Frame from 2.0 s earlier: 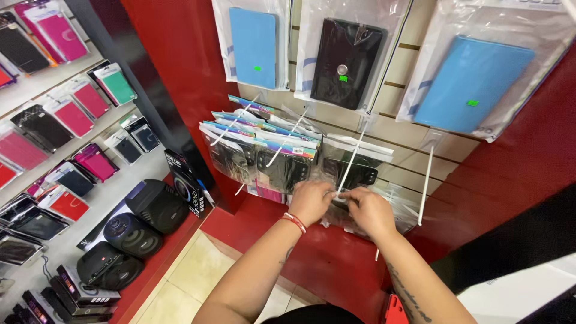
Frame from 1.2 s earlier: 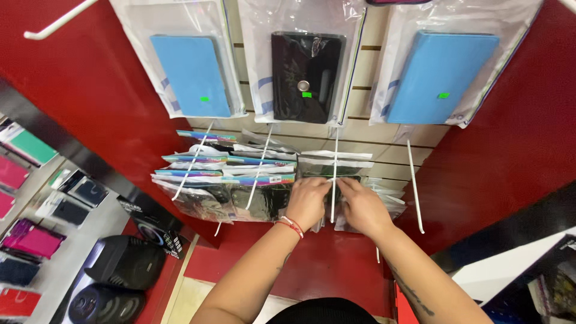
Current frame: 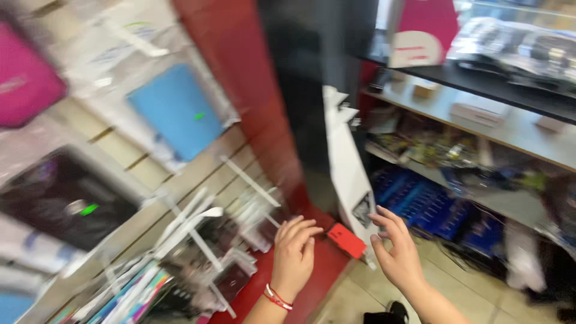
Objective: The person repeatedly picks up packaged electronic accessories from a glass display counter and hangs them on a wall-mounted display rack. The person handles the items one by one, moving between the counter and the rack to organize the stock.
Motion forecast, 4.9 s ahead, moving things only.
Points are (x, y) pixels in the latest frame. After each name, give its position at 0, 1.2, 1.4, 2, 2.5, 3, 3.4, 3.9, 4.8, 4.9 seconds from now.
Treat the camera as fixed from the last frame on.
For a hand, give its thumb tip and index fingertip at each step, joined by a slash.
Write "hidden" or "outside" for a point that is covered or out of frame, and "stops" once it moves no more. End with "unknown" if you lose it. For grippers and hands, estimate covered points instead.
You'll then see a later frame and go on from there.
left hand: (310, 239)/(321, 231) (575, 133)/outside (566, 106)/outside outside outside outside outside/(571, 96) outside/(575, 132) outside outside
right hand: (376, 237)/(369, 219) outside outside outside outside outside outside (565, 144)/(552, 144) (492, 323)/(469, 318) outside

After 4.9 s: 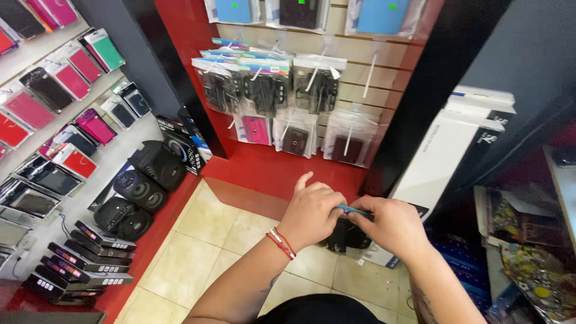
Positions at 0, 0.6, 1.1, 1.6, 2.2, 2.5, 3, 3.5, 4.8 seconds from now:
black phone holster in bag with rainbow ONLY header: (347, 232) (308, 167) (311, 110) (307, 108) (308, 106) (311, 101) (316, 86) (311, 73) hidden
left hand: (340, 211)/(341, 206) (300, 151)/(301, 150) (305, 104)/(306, 102) (307, 100)/(307, 100) (310, 101)/(311, 101) (311, 90)/(312, 91) (314, 77)/(318, 72) (303, 94)/(309, 90) outside
right hand: (353, 218)/(353, 212) (309, 157)/(309, 152) (313, 101)/(312, 100) (315, 98)/(316, 96) (317, 99)/(320, 99) (321, 94)/(324, 92) (326, 83)/(327, 77) (355, 124)/(361, 114) outside

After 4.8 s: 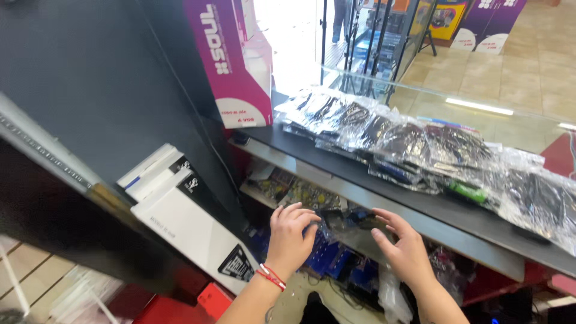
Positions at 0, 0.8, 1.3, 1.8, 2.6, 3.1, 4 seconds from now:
black phone holster in clear bag with white header: (340, 117) (332, 104) (336, 100) (351, 98) (364, 111) (378, 135) (314, 249)
left hand: (314, 227)/(319, 223) (316, 130)/(321, 131) (343, 123)/(346, 120) (340, 124)/(339, 110) (350, 100)/(350, 99) (360, 121)/(354, 121) (283, 237)/(287, 237)
right hand: (375, 231)/(372, 212) (361, 139)/(359, 128) (358, 111)/(352, 114) (367, 118)/(366, 114) (373, 122)/(374, 115) (372, 128)/(371, 127) (295, 237)/(292, 234)

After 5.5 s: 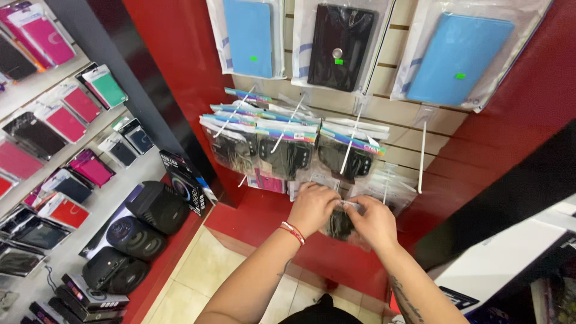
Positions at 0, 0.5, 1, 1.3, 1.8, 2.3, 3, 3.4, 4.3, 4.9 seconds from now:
black phone holster in clear bag with white header: (340, 222) (338, 200) (340, 192) (347, 178) (347, 175) (342, 163) stops
left hand: (338, 202)/(336, 201) (336, 177)/(335, 177) (340, 163)/(338, 165) (344, 152)/(344, 151) (353, 177)/(355, 165) (394, 261)/(400, 241) outside outside outside unknown
right hand: (345, 207)/(346, 204) (346, 177)/(343, 175) (354, 168)/(351, 160) (363, 158)/(355, 150) (381, 180)/(369, 164) (472, 315)/(471, 289) outside outside unknown

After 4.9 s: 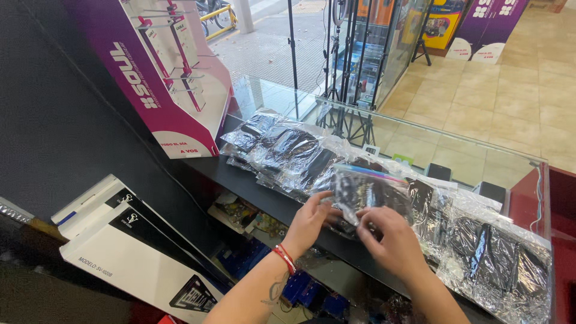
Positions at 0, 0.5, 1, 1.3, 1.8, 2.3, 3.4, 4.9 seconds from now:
black phone holster in bag with rainbow ONLY header: (371, 198) (346, 210) (346, 233) (316, 252) (259, 292) outside outside outside
left hand: (329, 200)/(334, 194) (320, 217)/(326, 191) (308, 224)/(286, 187) (286, 224)/(276, 204) (228, 270)/(223, 269) outside outside outside
right hand: (359, 230)/(361, 232) (349, 235)/(348, 214) (368, 214)/(373, 194) (335, 233)/(332, 223) (275, 268)/(269, 259) outside outside outside

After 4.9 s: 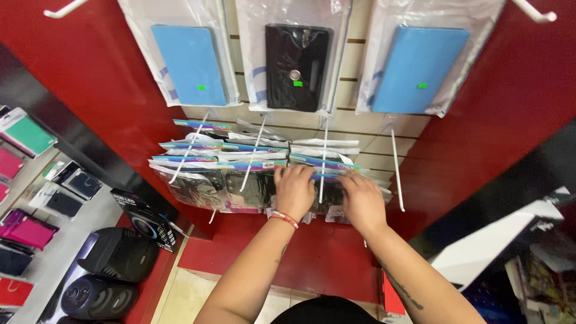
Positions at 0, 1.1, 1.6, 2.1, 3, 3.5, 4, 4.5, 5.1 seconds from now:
black phone holster in bag with rainbow ONLY header: (326, 191) (387, 223) hidden hidden hidden hidden hidden hidden hidden
left hand: (312, 182)/(315, 174) outside outside outside outside outside outside outside outside
right hand: (343, 191)/(338, 179) outside outside outside outside outside outside outside outside

